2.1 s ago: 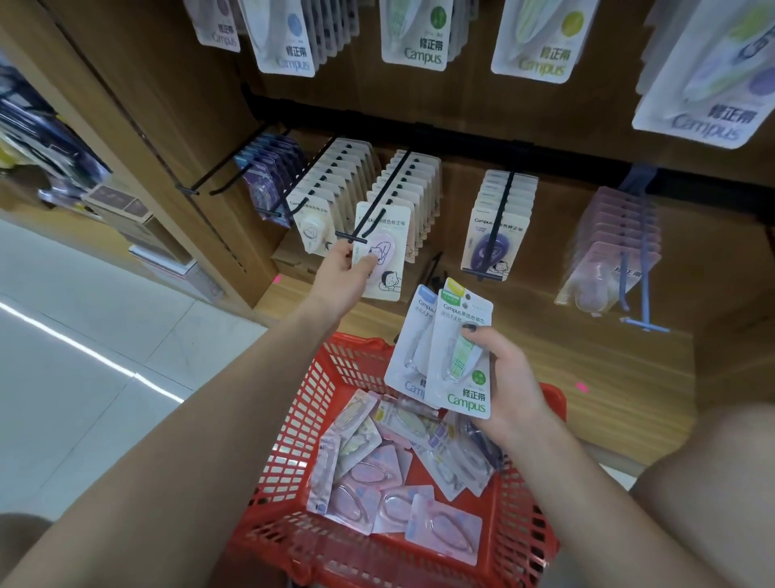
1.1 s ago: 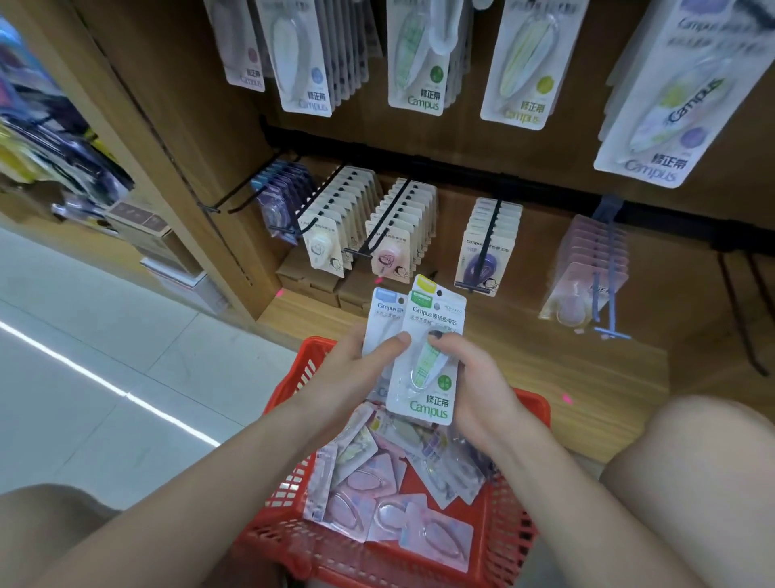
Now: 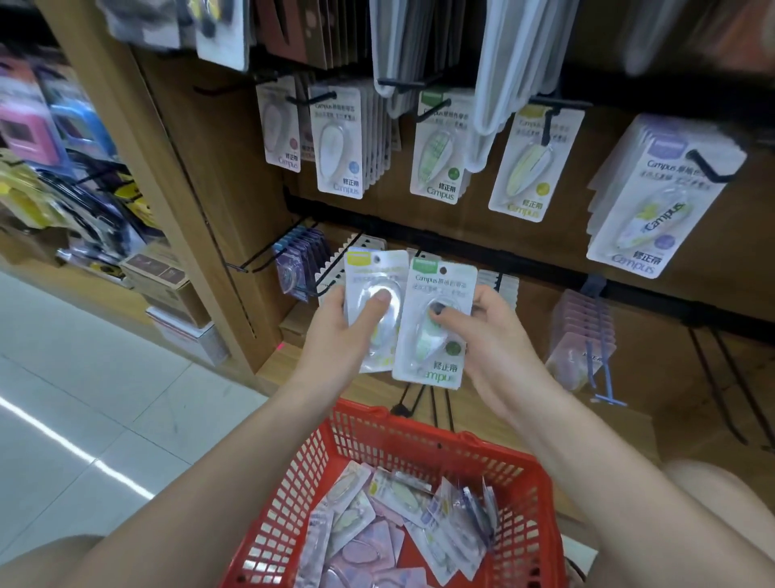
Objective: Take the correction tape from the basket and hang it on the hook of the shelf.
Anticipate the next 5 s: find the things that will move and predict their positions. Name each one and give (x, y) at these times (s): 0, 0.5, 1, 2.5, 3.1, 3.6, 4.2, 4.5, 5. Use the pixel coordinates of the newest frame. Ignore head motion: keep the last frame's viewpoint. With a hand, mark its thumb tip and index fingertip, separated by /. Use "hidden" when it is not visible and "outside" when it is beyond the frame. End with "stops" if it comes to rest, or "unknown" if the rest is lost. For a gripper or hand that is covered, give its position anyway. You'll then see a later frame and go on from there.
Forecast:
green Campus correction tape pack: (435, 323) (412, 193) (410, 183) (435, 158) stops
yellow Campus correction tape pack: (375, 310) (348, 283) (354, 286) (362, 283) (416, 291) (643, 249) (704, 265) (715, 268) (743, 258)
blue Campus correction tape pack: (354, 301) (319, 243) (321, 243) (320, 253) (359, 278) (296, 162) (301, 160) (310, 160) (315, 158)
left hand: (381, 289)/(381, 286) (363, 267)/(332, 243) (367, 271)/(334, 246) (365, 262)/(343, 254) (360, 263)/(366, 271) (279, 155)/(281, 150) (281, 145)/(281, 147) (292, 149)/(289, 148) (299, 149)/(295, 144)
right hand: (434, 308)/(438, 295) (405, 183)/(419, 158) (403, 170)/(415, 150) (398, 248)/(386, 271) (425, 297)/(423, 290) (627, 269)/(624, 245) (690, 273)/(691, 256) (695, 275)/(707, 250) (727, 268)/(732, 235)

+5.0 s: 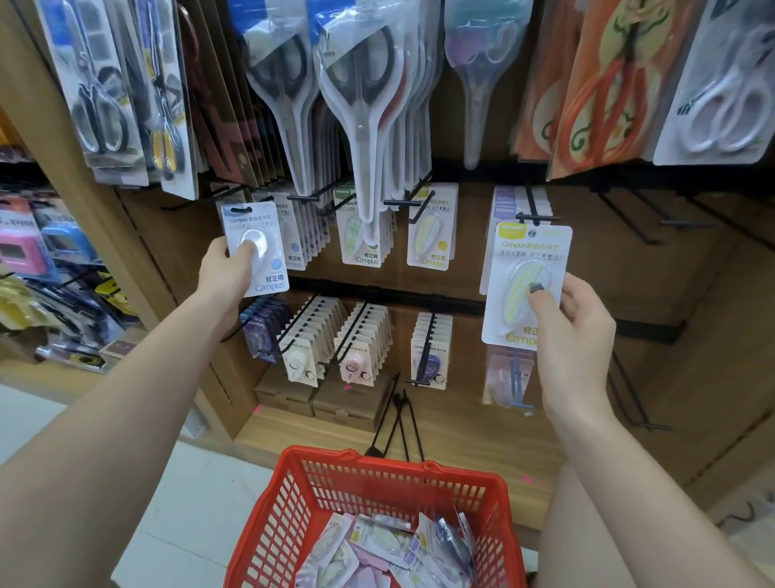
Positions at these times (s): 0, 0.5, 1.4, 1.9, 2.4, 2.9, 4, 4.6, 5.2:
yellow Campus correction tape pack: (526, 286) (525, 285) (408, 265) (415, 258) (427, 233) stops
blue Campus correction tape pack: (256, 249) (259, 247) (268, 240) (274, 236) stops
blue Campus correction tape pack: (305, 575) (305, 575) (305, 575) (305, 575) (305, 575) (305, 575) outside outside (329, 579)
yellow Campus correction tape pack: (331, 538) (331, 538) (331, 538) (331, 538) (331, 538) (331, 538) hidden hidden (380, 538)
left hand: (246, 242)/(244, 237) (250, 241)/(244, 236) (262, 237)/(257, 229) (264, 232)/(251, 222) (262, 241)/(240, 234) (311, 427)/(304, 431) outside outside (345, 580)/(324, 565)
right hand: (538, 292)/(536, 270) (531, 288)/(539, 268) (416, 272)/(418, 261) (422, 262)/(426, 252) (431, 235)/(444, 238) (379, 396)/(377, 372) (325, 539)/(311, 524) (330, 564)/(311, 539) (389, 562)/(393, 527)

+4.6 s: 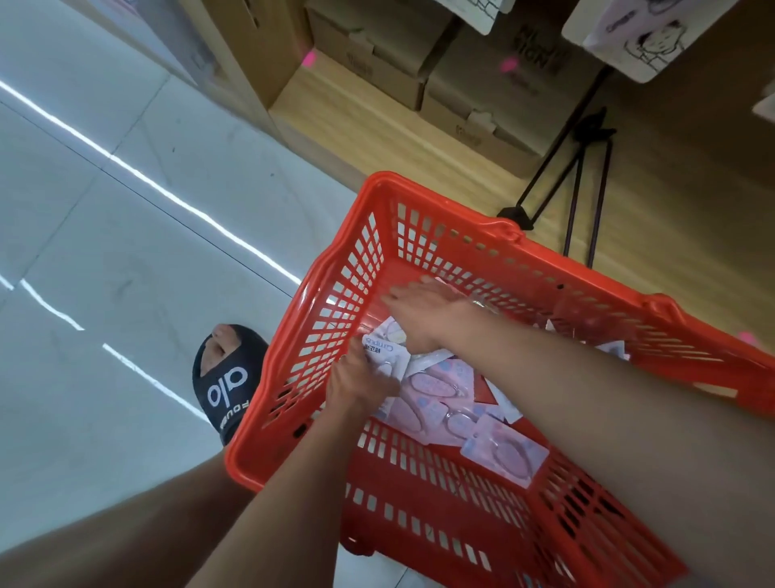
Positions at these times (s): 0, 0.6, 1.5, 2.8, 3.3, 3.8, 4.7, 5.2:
blue Campus correction tape pack: (383, 370) (418, 380) (476, 430) hidden hidden hidden hidden hidden
yellow Campus correction tape pack: hidden (488, 339) (508, 365) hidden hidden hidden hidden hidden
left hand: (399, 388)/(365, 350) (427, 369)/(400, 343) (422, 321)/(405, 288) outside unknown
right hand: (405, 336)/(382, 295) (490, 370)/(504, 328) (480, 386)/(500, 331) (686, 551)/(742, 473) unknown

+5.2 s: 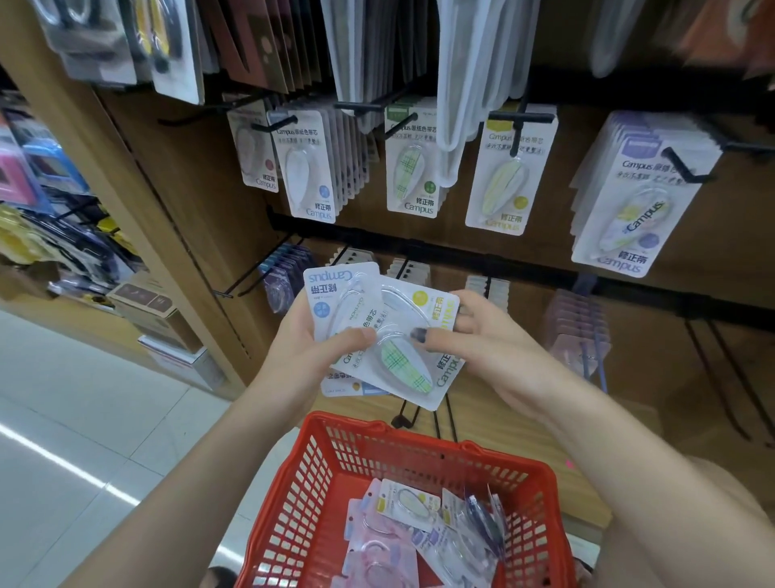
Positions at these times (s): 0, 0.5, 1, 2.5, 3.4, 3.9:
blue Campus correction tape pack: (340, 325) (354, 327) (342, 322) (335, 296) (292, 295) (260, 277)
green Campus correction tape pack: (401, 355) (414, 354) (396, 359) (377, 349) (354, 318) (353, 245)
yellow Campus correction tape pack: (423, 307) (438, 312) (421, 305) (509, 188) (509, 180) (509, 180)
left hand: (376, 336)/(358, 283) (385, 331)/(367, 288) (370, 322)/(358, 284) (364, 303)/(354, 277) (321, 294)/(315, 261) (287, 273)/(278, 248)
right hand: (411, 337)/(419, 311) (437, 326)/(424, 318) (447, 351)/(441, 331) (511, 190)/(520, 216) (348, 325)/(350, 300) (355, 259)/(359, 231)

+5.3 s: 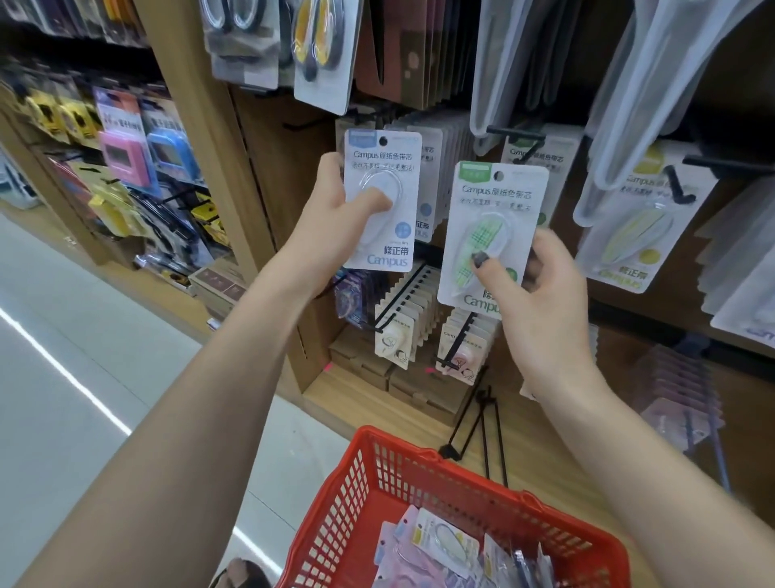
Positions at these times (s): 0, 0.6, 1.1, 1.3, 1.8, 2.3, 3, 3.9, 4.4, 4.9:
blue Campus correction tape pack: (380, 200) (395, 192) stops
green Campus correction tape pack: (490, 239) (501, 227) (511, 219) (521, 201) stops
pink Campus correction tape pack: hidden hidden hidden hidden outside outside outside outside outside (540, 520)
pair of pink correction tape packs: hidden hidden hidden hidden outside outside outside outside outside (465, 544)
left hand: (380, 198)/(366, 174) (390, 191)/(379, 165) (396, 181)/(380, 165) (391, 183)/(371, 168) (401, 375)/(396, 373) outside outside/(396, 559) outside outside/(413, 568) (462, 529)/(461, 506)
right hand: (478, 253)/(490, 227) (485, 244)/(495, 241) (499, 226)/(511, 215) (510, 206)/(517, 202) (514, 323)/(531, 307) outside outside outside outside outside/(558, 580)

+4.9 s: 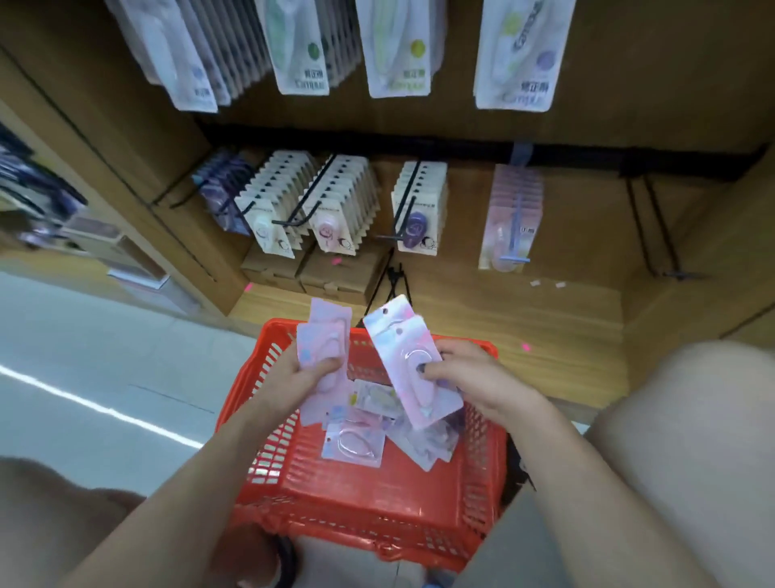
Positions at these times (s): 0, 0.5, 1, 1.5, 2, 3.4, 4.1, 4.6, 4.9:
pink Campus correction tape pack: (419, 373) (433, 331) (392, 304) (475, 231) outside outside outside stops
pink Campus correction tape pack: (391, 330) (404, 274) (367, 244) (438, 153) (568, 151) (567, 143) (591, 143) (747, 69) (765, 25)
pair of pink correction tape packs: (323, 361) (347, 291) (302, 260) (378, 151) (502, 85) (523, 62) (536, 66) (545, 119) (554, 116)
left hand: (340, 361)/(340, 345) (372, 275)/(373, 260) (329, 240)/(335, 223) (424, 155)/(431, 146) (538, 115)/(557, 84) (555, 99)/(544, 82) (570, 104)/(572, 79) (560, 107)/(558, 89) (590, 120)/(561, 82)
right hand: (425, 378)/(413, 371) (437, 340)/(420, 312) (413, 314)/(394, 284) (485, 254)/(470, 209) (733, 123)/(739, 84) outside (609, 136)/(618, 140) (736, 100)/(762, 56) (759, 47)/outside

